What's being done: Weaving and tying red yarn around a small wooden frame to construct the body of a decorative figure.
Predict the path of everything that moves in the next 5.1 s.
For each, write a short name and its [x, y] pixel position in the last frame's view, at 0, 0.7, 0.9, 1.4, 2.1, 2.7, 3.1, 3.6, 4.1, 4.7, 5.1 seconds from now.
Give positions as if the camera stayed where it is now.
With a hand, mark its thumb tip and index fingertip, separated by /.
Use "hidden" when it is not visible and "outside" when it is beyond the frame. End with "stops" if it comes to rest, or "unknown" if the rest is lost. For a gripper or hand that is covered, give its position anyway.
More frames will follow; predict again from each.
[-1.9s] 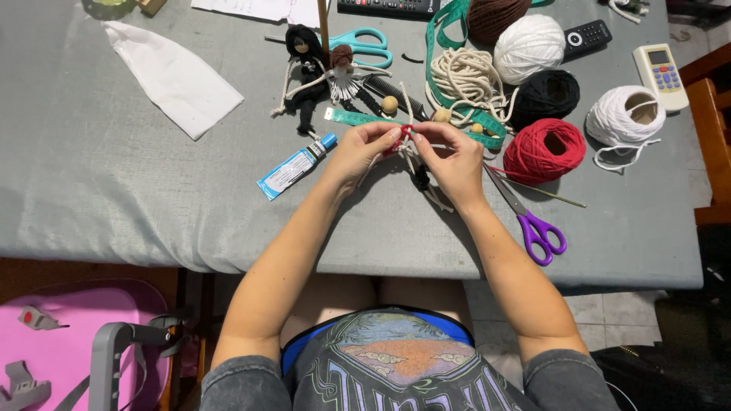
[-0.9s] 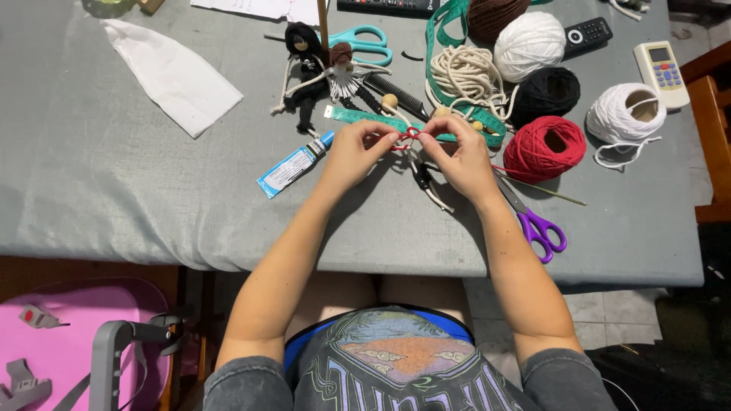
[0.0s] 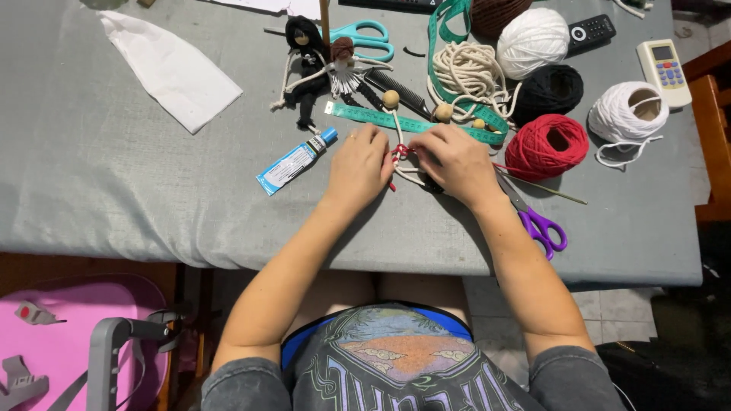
left hand: [386, 154]/[381, 155] [375, 154]/[376, 148] [373, 153]/[375, 146] [388, 149]/[388, 140] [385, 147]/[379, 147] [384, 140]/[382, 138] [396, 156]/[388, 153] [385, 142]/[381, 139] [378, 138]/[379, 136] [395, 148]/[382, 138] [401, 145]/[403, 138]
right hand: [419, 149]/[413, 143] [420, 150]/[412, 141] [421, 150]/[416, 148] [406, 154]/[405, 146] [410, 147]/[414, 142] [412, 145]/[420, 143] [398, 145]/[398, 138] [402, 139]/[400, 134] [406, 139]/[413, 137] [403, 144]/[406, 137] [410, 140]/[410, 134]

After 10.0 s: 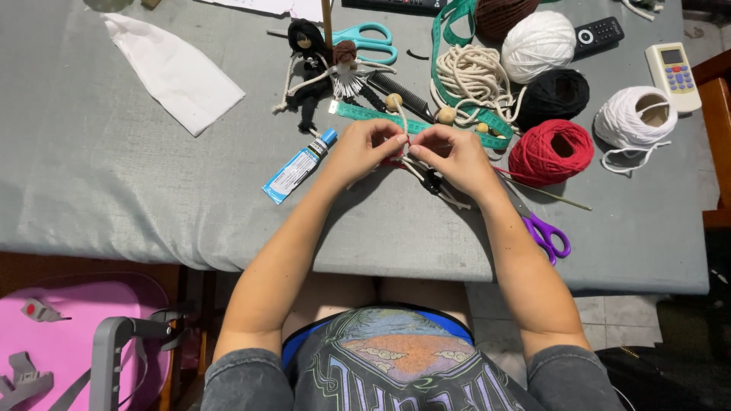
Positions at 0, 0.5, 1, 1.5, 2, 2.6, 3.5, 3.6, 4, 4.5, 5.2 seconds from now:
left hand: [406, 142]/[407, 142] [402, 141]/[406, 138] [402, 139]/[405, 134] [402, 134]/[406, 131] [399, 142]/[401, 138] [401, 152]/[399, 143] [402, 145]/[400, 140] [403, 144]/[401, 137] [400, 139]/[398, 130] [404, 133]/[403, 123] [403, 126]/[405, 122]
right hand: [410, 152]/[413, 142] [418, 152]/[417, 141] [400, 143]/[407, 135] [399, 143]/[408, 135] [400, 138]/[409, 125] [400, 144]/[407, 132] [402, 142]/[403, 133] [403, 141]/[405, 132] [411, 130]/[413, 131] [407, 137]/[412, 133] [409, 132]/[418, 124]

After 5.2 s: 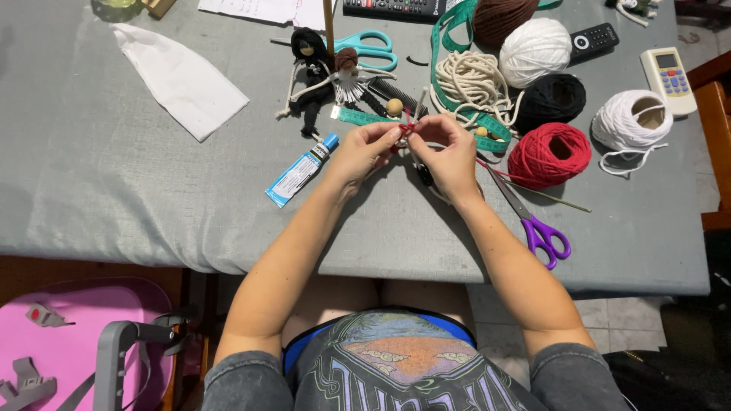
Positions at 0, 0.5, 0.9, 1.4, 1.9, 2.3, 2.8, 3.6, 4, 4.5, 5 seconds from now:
white cord figure with red and black yarn knots: [411, 154] [412, 154] [414, 155] [413, 157] [410, 168] [408, 175] stops
left hand: [402, 128]/[404, 125] [404, 128]/[407, 128] [401, 135]/[403, 139] [403, 133]/[401, 141] [401, 136]/[396, 145] [396, 154]/[386, 158] [392, 150]/[382, 154] [385, 146]/[381, 149] [377, 143]/[377, 147] [394, 158]/[397, 151] [388, 155]/[392, 145]
right hand: [408, 134]/[416, 126] [413, 133]/[415, 131] [417, 135]/[424, 136] [424, 135]/[421, 133] [425, 134]/[426, 143] [419, 163]/[425, 154] [422, 160]/[425, 152] [408, 154]/[416, 150] [412, 158]/[422, 155] [405, 153]/[406, 149] [406, 154]/[406, 149]

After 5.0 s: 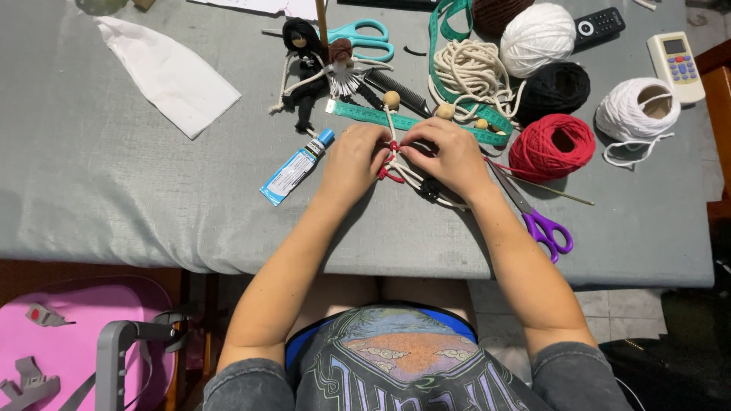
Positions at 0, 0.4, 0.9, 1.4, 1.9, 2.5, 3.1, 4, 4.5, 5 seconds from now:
left hand: [385, 151]/[389, 140] [387, 151]/[389, 147] [382, 147]/[372, 143] [384, 147]/[378, 144] [394, 143]/[388, 142] [397, 148]/[405, 142] [404, 146]/[407, 140] [398, 142]/[403, 134] [402, 148]/[405, 137] [397, 142]/[403, 136]
right hand: [403, 149]/[403, 144] [402, 148]/[402, 143] [404, 151]/[413, 150] [405, 135]/[405, 131] [395, 133]/[392, 131] [410, 126]/[410, 115] [411, 133]/[412, 127] [402, 147]/[408, 134] stops

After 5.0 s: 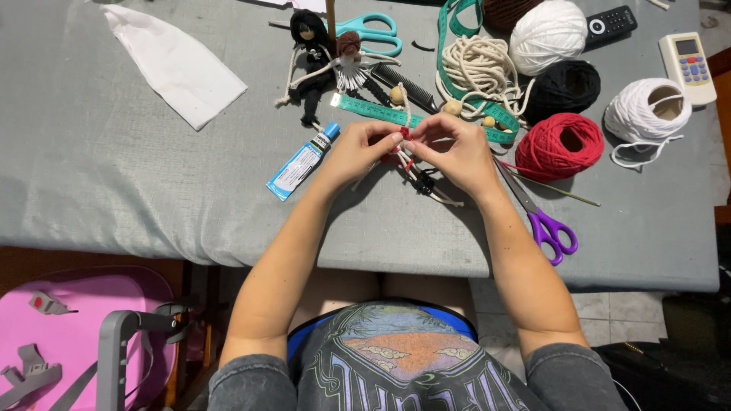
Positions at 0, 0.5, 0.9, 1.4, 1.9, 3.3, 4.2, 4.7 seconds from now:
right hand: [405, 146]/[412, 132] [406, 146]/[417, 128] [409, 144]/[416, 130] [407, 152]/[412, 131] [406, 147]/[413, 127] [407, 130]/[418, 111] [446, 131]/[420, 114] [420, 147]/[395, 133]

